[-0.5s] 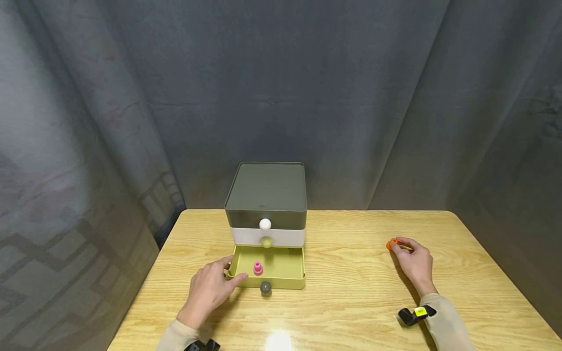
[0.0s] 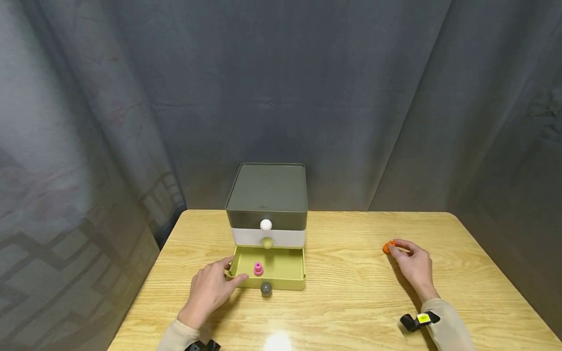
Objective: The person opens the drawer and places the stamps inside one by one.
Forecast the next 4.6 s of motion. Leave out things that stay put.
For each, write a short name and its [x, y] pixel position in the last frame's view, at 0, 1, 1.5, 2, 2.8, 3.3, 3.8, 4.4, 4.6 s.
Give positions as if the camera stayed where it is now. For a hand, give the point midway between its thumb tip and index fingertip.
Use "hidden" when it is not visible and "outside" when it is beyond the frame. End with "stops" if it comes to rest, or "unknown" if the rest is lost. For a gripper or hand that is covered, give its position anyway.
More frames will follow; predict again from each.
orange stamp: [388, 248] [364, 255] [350, 260] [338, 264] [310, 260] [290, 260] [278, 263] [271, 268] [269, 269]
right hand: [398, 246] [371, 254] [356, 261] [344, 264] [314, 261] [292, 263] [280, 265] [272, 271] [270, 272]

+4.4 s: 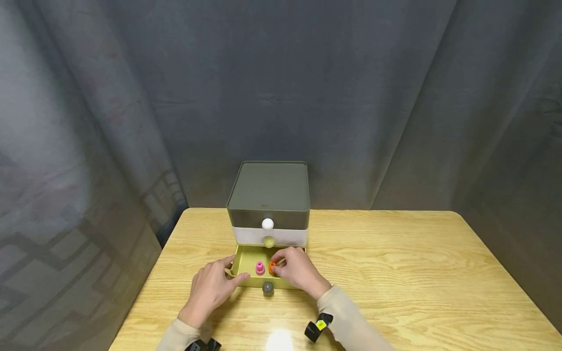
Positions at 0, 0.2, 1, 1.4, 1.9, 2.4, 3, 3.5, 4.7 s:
green drawer with grey knob: [269, 269] [269, 269] [269, 269] [269, 269] [269, 269] [269, 269] [270, 269] [270, 266] [271, 254]
left hand: [244, 269] [244, 269] [243, 269] [242, 268] [253, 267] [267, 294] [270, 294] [272, 288] [272, 263]
right hand: [273, 270] [272, 272] [276, 260] [292, 253] [330, 244] [351, 253] [363, 265] [365, 270] [367, 273]

